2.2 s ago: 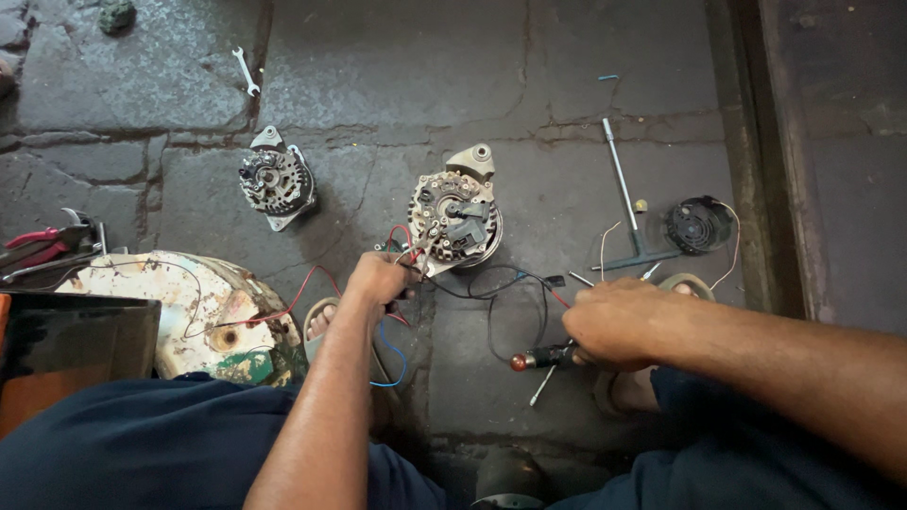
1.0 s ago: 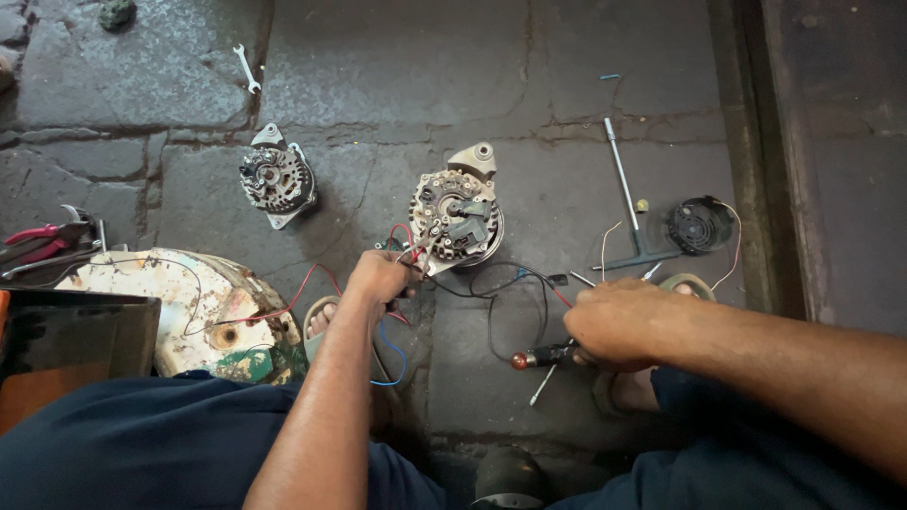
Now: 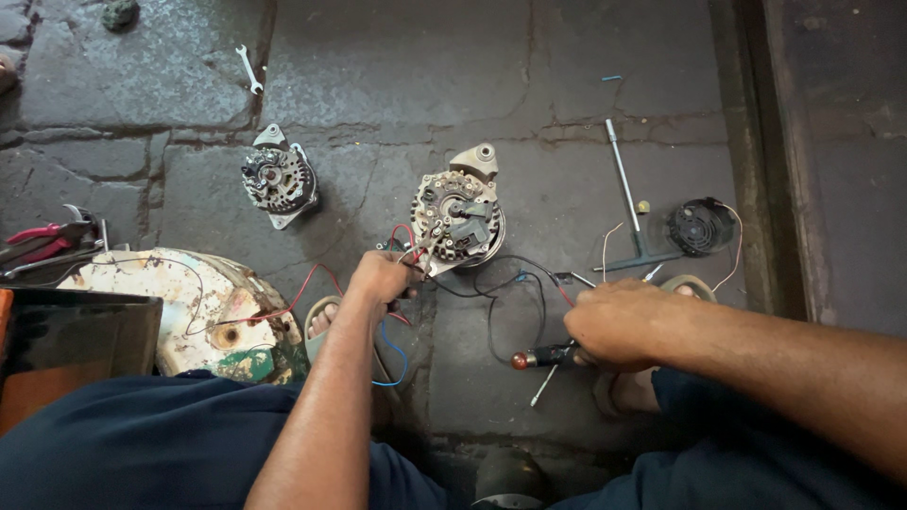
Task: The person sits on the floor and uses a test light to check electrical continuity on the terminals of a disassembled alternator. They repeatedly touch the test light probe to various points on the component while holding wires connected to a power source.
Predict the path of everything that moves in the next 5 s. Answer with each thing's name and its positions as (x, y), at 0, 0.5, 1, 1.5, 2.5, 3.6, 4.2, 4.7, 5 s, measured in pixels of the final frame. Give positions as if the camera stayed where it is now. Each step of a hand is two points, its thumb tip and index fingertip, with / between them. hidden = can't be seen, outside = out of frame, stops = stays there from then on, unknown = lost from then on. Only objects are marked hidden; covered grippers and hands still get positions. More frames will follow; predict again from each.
test light with amber bulb and lead: (550, 356) (550, 355) (549, 355) (550, 355) (545, 315) (627, 137) (829, 69) (658, 171) (664, 143)
left hand: (423, 275)/(422, 271) (422, 275)/(422, 273) (422, 276)/(422, 272) (422, 276)/(422, 272) (420, 274)/(424, 270) (425, 265)/(424, 272) (428, 263)/(426, 266) (430, 265)/(409, 273) (425, 274)/(396, 283)
right hand: (584, 364)/(604, 348) (581, 365)/(599, 348) (581, 364)/(599, 348) (584, 363)/(603, 349) (615, 331)/(598, 326) (616, 134)/(585, 103) (727, 128)/(756, 88) (578, 247)/(580, 223) (579, 220)/(577, 200)

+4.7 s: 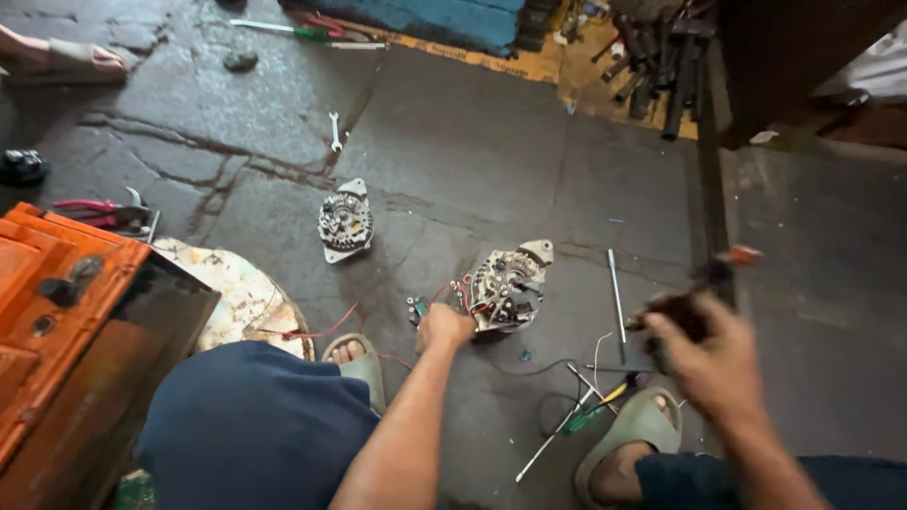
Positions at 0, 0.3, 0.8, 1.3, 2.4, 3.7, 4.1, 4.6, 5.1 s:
test light with amber bulb and lead: (713, 272) (719, 256) (710, 253) (604, 237) (635, 243) (589, 288) (621, 287) (539, 320) (545, 315)
blue wire: hidden hidden (473, 374) (463, 326) (485, 384) (473, 411) (471, 392) (425, 410) (429, 407)
left hand: (477, 314)/(450, 318) (474, 320)/(440, 324) (506, 274)/(499, 268) (579, 267)/(570, 263) (612, 348)/(607, 348) (614, 397)/(620, 393) (609, 426)/(600, 416) (533, 430)/(536, 421) (541, 424)/(542, 418)
right hand: (649, 312)/(649, 296) (654, 293)/(652, 280) (656, 288)/(647, 280) (606, 288)/(589, 283) (687, 271)/(616, 268) (643, 317)/(582, 318) (639, 312)/(605, 318) (557, 363)/(544, 362) (568, 357)/(546, 353)

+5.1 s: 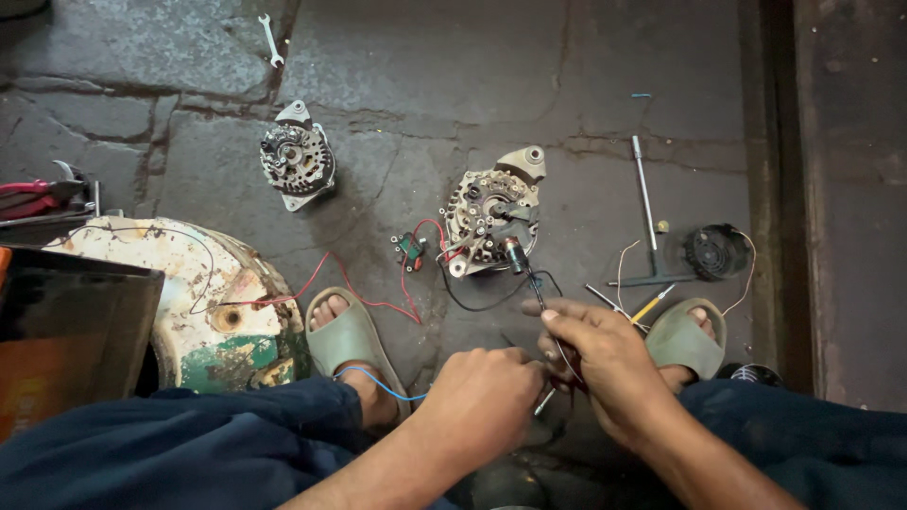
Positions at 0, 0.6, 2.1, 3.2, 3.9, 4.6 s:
test light with amber bulb and lead: (520, 265) (524, 264) (519, 262) (525, 257) (537, 242) (551, 227)
blue wire: (385, 388) (387, 388) (389, 390) (384, 392) (422, 324) (454, 265)
left hand: (518, 401)/(520, 393) (520, 396)/(523, 388) (515, 398)/(516, 390) (515, 386)/(509, 376) (476, 284)/(435, 265) (464, 271)/(438, 276)

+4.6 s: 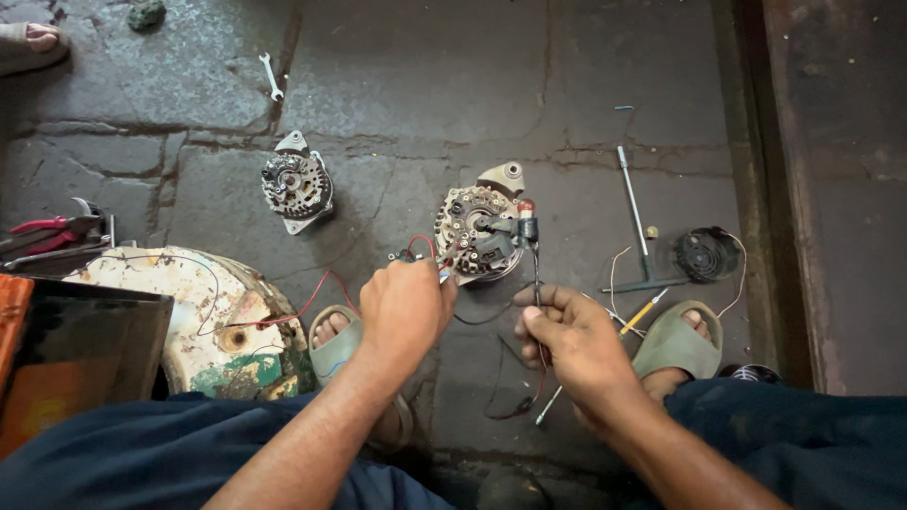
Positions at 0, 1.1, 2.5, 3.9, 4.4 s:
test light with amber bulb and lead: (530, 235) (557, 229) (578, 220) (589, 225) (574, 227)
blue wire: (444, 275) (501, 312) (407, 406) (410, 387) (417, 383)
left hand: (452, 280)/(429, 286) (538, 325)/(525, 302) (465, 306)/(455, 332) (448, 279)/(438, 280) (445, 281)/(437, 283)
right hand: (528, 313)/(517, 303) (544, 298)/(539, 293) (603, 260)/(552, 278) (519, 249)/(525, 247) (513, 252)/(519, 250)

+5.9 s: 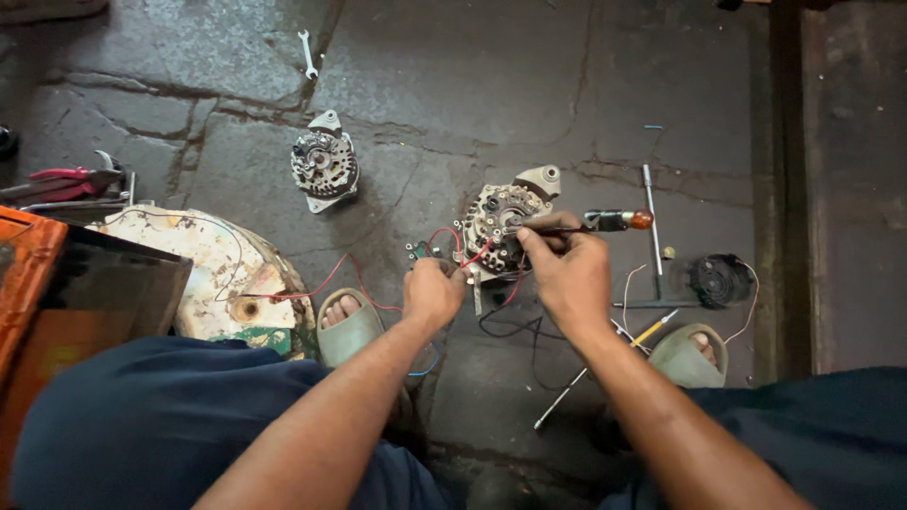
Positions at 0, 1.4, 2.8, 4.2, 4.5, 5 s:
test light with amber bulb and lead: (598, 221) (648, 217) (621, 212) (626, 209) (615, 202) (612, 197)
right hand: (524, 233)/(527, 232) (574, 204)/(575, 200) (552, 198)/(555, 192) (557, 194)/(558, 191) (543, 194)/(545, 187) (537, 199)/(538, 192)

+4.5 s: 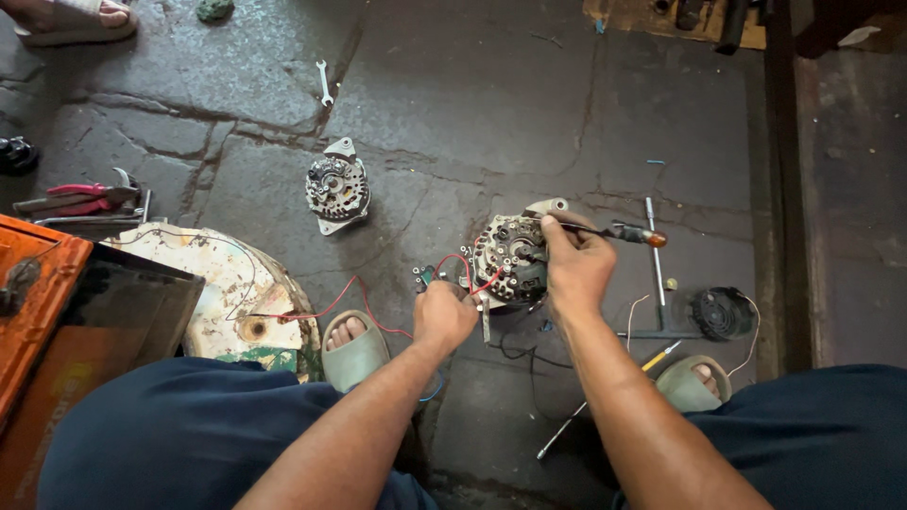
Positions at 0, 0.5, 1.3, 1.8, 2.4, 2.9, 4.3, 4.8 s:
test light with amber bulb and lead: (618, 231) (615, 226) (620, 231) (605, 264) (590, 232) (612, 224) (654, 256) (647, 246)
blue wire: (432, 394) (431, 395) (431, 393) (433, 387) (433, 389) (432, 393) (383, 319) (385, 309)
left hand: (472, 294)/(467, 300) (471, 294)/(464, 299) (475, 294)/(462, 300) (474, 294)/(460, 300) (474, 295)/(462, 301) (474, 297)/(461, 304) (476, 258)/(475, 263) (477, 260)/(473, 255)
right hand: (550, 221)/(551, 215) (543, 225)/(544, 219) (549, 239)/(546, 232) (534, 257)/(535, 244) (522, 245)/(517, 242) (540, 234)/(533, 238) (578, 248)/(575, 248) (570, 239)/(566, 238)

